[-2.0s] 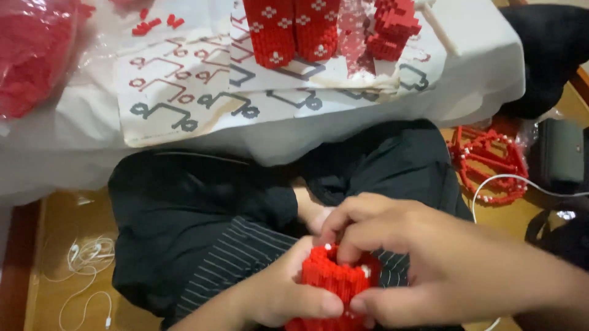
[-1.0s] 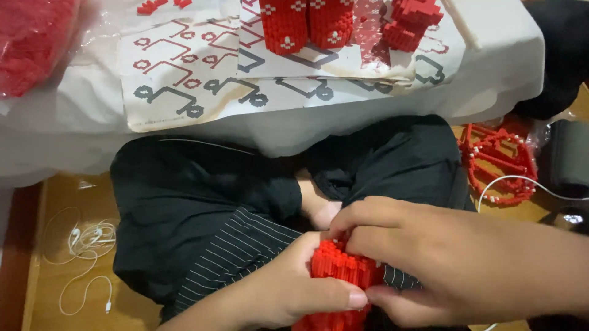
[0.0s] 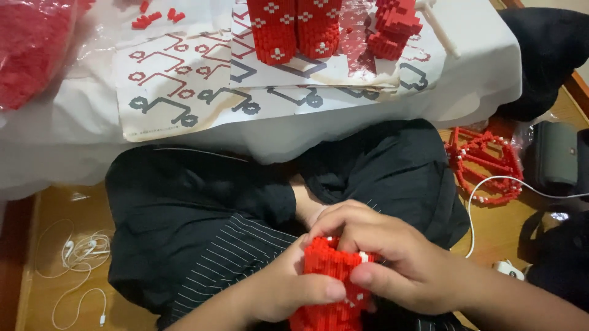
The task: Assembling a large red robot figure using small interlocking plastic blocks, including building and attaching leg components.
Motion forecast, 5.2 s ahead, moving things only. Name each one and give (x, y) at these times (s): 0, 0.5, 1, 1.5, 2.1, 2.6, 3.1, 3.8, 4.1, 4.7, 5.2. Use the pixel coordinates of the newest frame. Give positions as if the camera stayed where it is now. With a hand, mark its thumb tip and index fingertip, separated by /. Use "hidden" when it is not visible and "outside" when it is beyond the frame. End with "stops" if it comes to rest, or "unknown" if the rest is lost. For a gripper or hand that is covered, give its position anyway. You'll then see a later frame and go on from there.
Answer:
red block limb piece: (327, 313) (329, 295) (341, 299) (343, 296) (338, 290) (325, 282) (175, 81) (183, 13) (206, 19) (196, 21) (196, 21)
hollow red block section with white flowers: (333, 262) (333, 247) (338, 250) (337, 249) (347, 250) (379, 213) (384, 195) (351, 153) (347, 158) (332, 212) (319, 238)
left hand: (335, 286)/(363, 254) (339, 275)/(350, 243) (344, 269)/(355, 251) (344, 268)/(353, 254) (353, 299)/(355, 261) (344, 326)/(340, 249) (202, 97)/(161, 46) (198, 32)/outside (200, 41)/outside (319, 242)/(309, 142) (336, 253)/(309, 207)
right hand: (351, 273)/(351, 276) (346, 249)/(363, 262) (354, 253)/(347, 273) (357, 247)/(344, 271) (360, 249)/(346, 273) (406, 180)/(366, 187) (409, 158)/(368, 168) (397, 123)/(343, 136) (390, 145)/(337, 142) (363, 186)/(336, 198) (346, 260)/(356, 206)

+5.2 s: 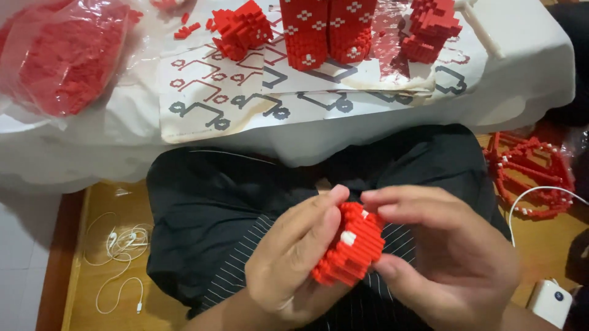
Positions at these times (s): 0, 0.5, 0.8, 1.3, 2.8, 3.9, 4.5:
hollow red block section with white flowers: (350, 245) (349, 256) (349, 243) (334, 236) (335, 251) (347, 265) (340, 240)
left hand: (367, 261)/(341, 213) (377, 284)/(346, 224) (371, 272)/(351, 231) (335, 261)/(337, 200) (343, 270)/(340, 214) (360, 291)/(350, 259) (346, 254)/(339, 202)
right hand: (377, 269)/(389, 215) (368, 285)/(380, 224) (369, 273)/(358, 246) (350, 280)/(345, 250) (349, 285)/(343, 268) (380, 266)/(343, 266) (353, 255)/(350, 238)

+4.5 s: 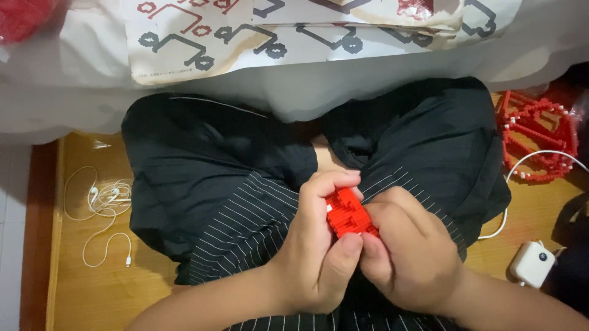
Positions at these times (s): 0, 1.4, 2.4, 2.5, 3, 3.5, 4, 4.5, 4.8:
hollow red block section with white flowers: (348, 216) (340, 214) (342, 208) (345, 214) (351, 225) (332, 215) (315, 209) (329, 218) (327, 215)
thin red block ring: hidden hidden hidden hidden hidden (375, 232) (369, 189) (356, 219) (351, 217)
left hand: (356, 235)/(350, 173) (327, 207)/(351, 167) (345, 228)/(356, 175) (350, 234)/(358, 180) (357, 244)/(367, 188) (331, 222)/(353, 185) (331, 216)/(337, 182) (342, 215)/(361, 171) (339, 215)/(357, 168)
right hand: (361, 233)/(359, 214) (383, 204)/(361, 213) (360, 237)/(350, 227) (360, 243)/(355, 234) (366, 251)/(367, 241) (410, 214)/(384, 218) (412, 194)/(386, 190) (393, 206)/(370, 210) (388, 205)/(370, 201)

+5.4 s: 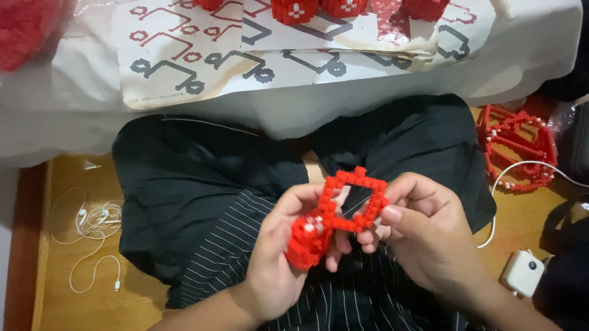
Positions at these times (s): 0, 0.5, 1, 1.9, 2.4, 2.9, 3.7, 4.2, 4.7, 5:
hollow red block section with white flowers: (308, 241) (299, 224) (295, 222) (316, 248) (340, 229) (320, 203) (316, 208) (325, 210) (327, 205) (330, 197)
thin red block ring: (352, 200) (360, 200) (329, 223) (340, 245) (353, 239) (337, 207) (359, 208) (352, 220) (343, 202) (341, 193)
left hand: (291, 214)/(334, 188) (272, 209)/(307, 179) (263, 210)/(307, 180) (344, 272)/(326, 206) (290, 232)/(364, 155) (320, 188)/(343, 154) (310, 190)/(349, 164) (315, 194)/(353, 171) (308, 170)/(353, 159) (312, 177)/(342, 155)
right hand: (389, 213)/(387, 204) (393, 221)/(396, 212) (333, 254)/(329, 235) (338, 264)/(348, 220) (342, 251)/(357, 186) (340, 251)/(345, 180) (374, 238)/(359, 177) (346, 250)/(368, 188) (341, 238)/(350, 174) (348, 208)/(337, 168)

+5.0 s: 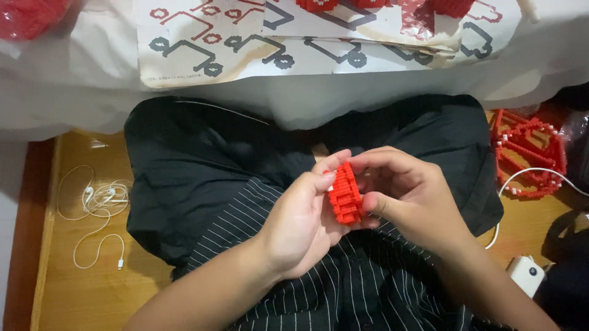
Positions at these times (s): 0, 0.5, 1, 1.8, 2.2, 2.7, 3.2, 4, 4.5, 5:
hollow red block section with white flowers: (342, 195) (343, 203) (329, 195) (322, 202) (328, 214) (335, 214) (352, 217) (354, 220) (343, 222) (322, 192)
thin red block ring: (354, 191) (355, 199) (372, 201) (389, 206) (352, 218) (350, 219) (366, 218) (375, 220) (365, 217) (367, 180)
left hand: (326, 173)/(357, 153) (335, 178)/(365, 163) (329, 205)/(347, 149) (303, 190)/(344, 147) (318, 208)/(360, 152) (301, 188)/(357, 144) (338, 197)/(358, 136) (341, 183)/(369, 151) (348, 204)/(371, 157) (313, 186)/(331, 157)
right hand: (361, 206)/(351, 166) (366, 215)/(362, 198) (391, 204)/(378, 202) (378, 245)/(387, 216) (331, 258)/(348, 214) (336, 245)/(349, 187) (357, 253)/(352, 186) (357, 257)/(360, 177) (359, 253)/(365, 182) (361, 216)/(384, 163)

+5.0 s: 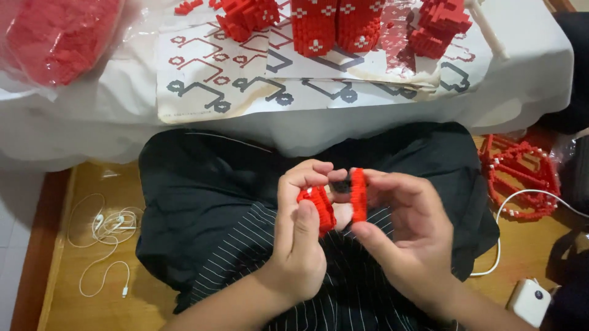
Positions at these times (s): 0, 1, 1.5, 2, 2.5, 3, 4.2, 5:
hollow red block section with white flowers: (318, 209) (323, 210) (312, 223) (297, 231) (327, 285) (330, 284) (352, 303) (340, 283)
thin red block ring: (358, 198) (336, 207) (346, 204) (345, 239) (356, 272) (359, 275) (370, 288) (363, 266)
left hand: (309, 203)/(325, 177) (322, 217)/(335, 169) (318, 234)/(333, 191) (307, 246)/(317, 195) (322, 273)/(361, 222) (323, 272)/(364, 227) (367, 322)/(361, 244) (355, 302)/(358, 224)
right hand: (354, 230)/(372, 182) (337, 230)/(338, 187) (367, 217)/(361, 199) (382, 226)/(370, 231) (398, 263)/(387, 262) (404, 266)/(391, 265) (393, 255)/(391, 259) (388, 245)/(376, 237)

